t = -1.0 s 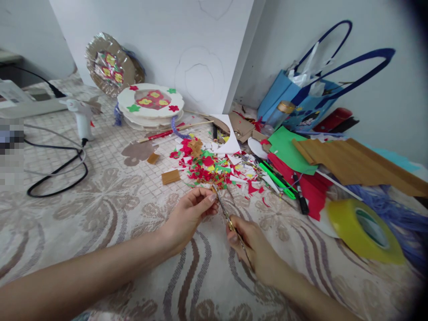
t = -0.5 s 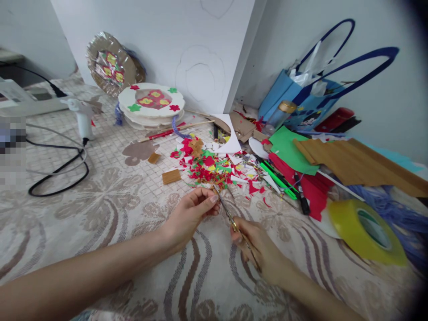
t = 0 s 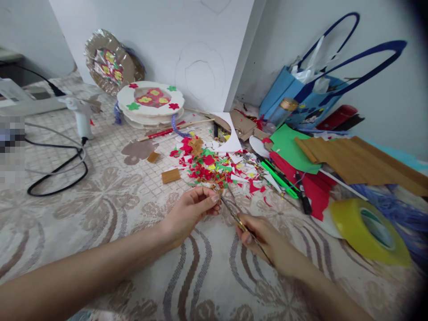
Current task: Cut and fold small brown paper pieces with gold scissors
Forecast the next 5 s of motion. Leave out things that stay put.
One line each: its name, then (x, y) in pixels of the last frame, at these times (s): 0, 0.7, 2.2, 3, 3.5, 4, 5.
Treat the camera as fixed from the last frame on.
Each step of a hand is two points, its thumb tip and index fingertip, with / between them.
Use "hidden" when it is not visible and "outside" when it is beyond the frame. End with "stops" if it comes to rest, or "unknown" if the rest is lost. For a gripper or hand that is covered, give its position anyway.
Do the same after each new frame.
gold scissors: (241, 225) (243, 225) (242, 223) (248, 225) (249, 224) (249, 224) (259, 194)
small brown paper flower cutout: (219, 196) (220, 198) (221, 199) (221, 202) (221, 203) (221, 203) (224, 205)
left hand: (222, 197)/(218, 201) (223, 199)/(219, 203) (223, 199)/(219, 203) (225, 204)/(220, 209) (225, 204)/(220, 208) (225, 206)/(220, 209) (226, 208)/(223, 211)
right hand: (233, 236)/(246, 242) (241, 230)/(253, 242) (242, 232)/(250, 241) (242, 236)/(257, 240) (243, 231)/(260, 239) (244, 229)/(263, 238) (256, 201)/(256, 211)

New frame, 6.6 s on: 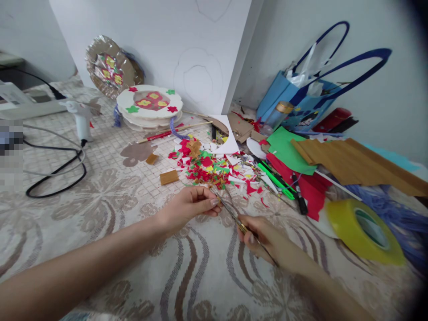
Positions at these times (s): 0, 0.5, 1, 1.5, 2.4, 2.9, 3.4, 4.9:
right hand: (242, 233)/(247, 242) (239, 233)/(247, 244) (233, 230)/(243, 244) (228, 231)/(241, 245) (243, 230)/(251, 243) (240, 231)/(252, 243) (242, 230)/(252, 244) (233, 233)/(243, 245)

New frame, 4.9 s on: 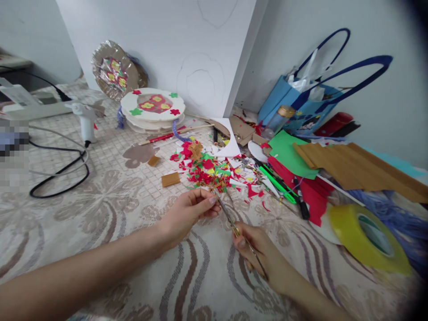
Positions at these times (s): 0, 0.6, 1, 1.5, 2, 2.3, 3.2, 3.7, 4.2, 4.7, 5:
gold scissors: (235, 230) (243, 221) (265, 196) stops
small brown paper flower cutout: (217, 197) (219, 201) (223, 212) (229, 222) (225, 218) (226, 219) (227, 217) (226, 216) (226, 217) (226, 220) (224, 216)
left hand: (219, 199)/(216, 203) (219, 200)/(216, 204) (226, 211)/(221, 215) (225, 222)/(229, 224) (221, 218)/(224, 219) (221, 221)/(225, 222) (226, 217)/(224, 215) (225, 217)/(224, 211) (226, 219)/(224, 212) (227, 220)/(225, 213) (225, 217)/(220, 210)
right hand: (235, 237)/(245, 250) (237, 226)/(245, 243) (262, 202)/(266, 203) (240, 222)/(236, 224) (230, 219)/(231, 223) (230, 222)/(231, 227) (231, 217)/(231, 219) (231, 216)/(229, 215) (230, 216)/(230, 218) (228, 221)/(231, 222) (230, 216)/(232, 219)

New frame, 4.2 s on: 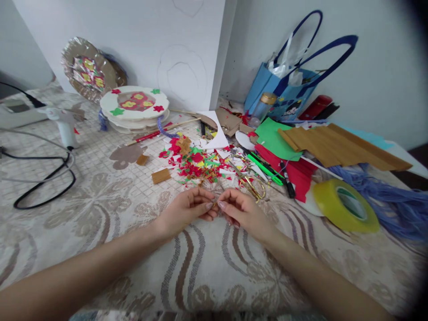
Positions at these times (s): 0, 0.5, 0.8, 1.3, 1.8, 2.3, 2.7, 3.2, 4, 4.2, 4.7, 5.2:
left hand: (216, 206)/(214, 200) (216, 206)/(215, 201) (214, 204)/(211, 198) (216, 206)/(212, 199) (214, 209)/(214, 201) (214, 211)/(215, 204) (217, 208)/(217, 210) (214, 206)/(218, 206) (212, 205)/(216, 203) (214, 209)/(217, 205) (212, 204)/(215, 206) (213, 198)/(213, 203)
right hand: (219, 203)/(220, 205) (218, 207)/(221, 208) (219, 203)/(222, 206) (218, 205)/(221, 208) (219, 207)/(221, 212) (219, 209)/(221, 213) (220, 205)/(222, 210) (220, 204)/(223, 208) (223, 203)/(222, 205) (222, 204)/(222, 207) (221, 205)/(220, 208) (222, 200)/(224, 205)

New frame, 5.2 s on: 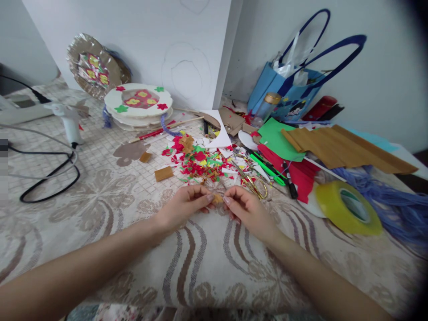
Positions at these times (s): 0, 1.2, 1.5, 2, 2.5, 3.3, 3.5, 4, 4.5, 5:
small brown paper flower cutout: (217, 200) (217, 207) (217, 205) (215, 206) (216, 203) (220, 204) (219, 209) (216, 203) (217, 207) (216, 203)
left hand: (216, 197)/(215, 202) (219, 202)/(217, 211) (217, 198)/(217, 210) (220, 215)/(216, 217) (220, 213)/(217, 210) (218, 199)/(219, 216) (220, 203)/(220, 215) (221, 209)/(220, 215) (219, 200)/(216, 211) (216, 194)/(215, 208)
right hand: (225, 199)/(226, 204) (221, 203)/(223, 211) (221, 201)/(224, 212) (220, 206)/(224, 215) (222, 204)/(225, 213) stops

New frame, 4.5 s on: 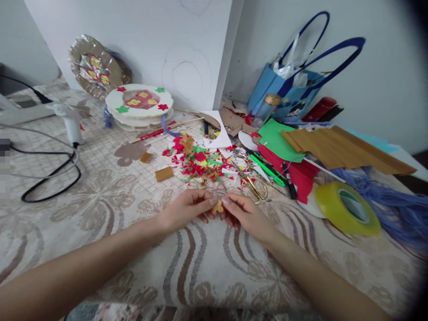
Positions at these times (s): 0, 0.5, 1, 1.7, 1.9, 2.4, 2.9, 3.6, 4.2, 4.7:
small brown paper flower cutout: (217, 207) (216, 203) (217, 205) (220, 187) hidden hidden hidden hidden hidden hidden
brown paper rectangle: (164, 174) (164, 174) (164, 174) (164, 174) (164, 174) (164, 174) (164, 174) (158, 164) (205, 206) (214, 190)
small folded brown paper square: (146, 158) (146, 158) (146, 158) (146, 158) (146, 158) (146, 158) (143, 157) (160, 155) stops
left hand: (219, 200)/(216, 211) (216, 194)/(215, 208) (217, 198)/(215, 209) (218, 206)/(211, 211) (217, 213)/(214, 218) (214, 212)/(214, 218) (141, 155)/(137, 158) (159, 162)/(155, 166) (210, 195)/(202, 197) (217, 185)/(208, 188)
right hand: (223, 199)/(224, 213) (220, 204)/(225, 212) (221, 201)/(224, 206) (224, 184)/(224, 188) (204, 151)/(205, 155) (205, 150)/(202, 155) (213, 195)/(207, 198) (208, 211)/(201, 214) (233, 187)/(229, 192) (244, 181)/(239, 178)

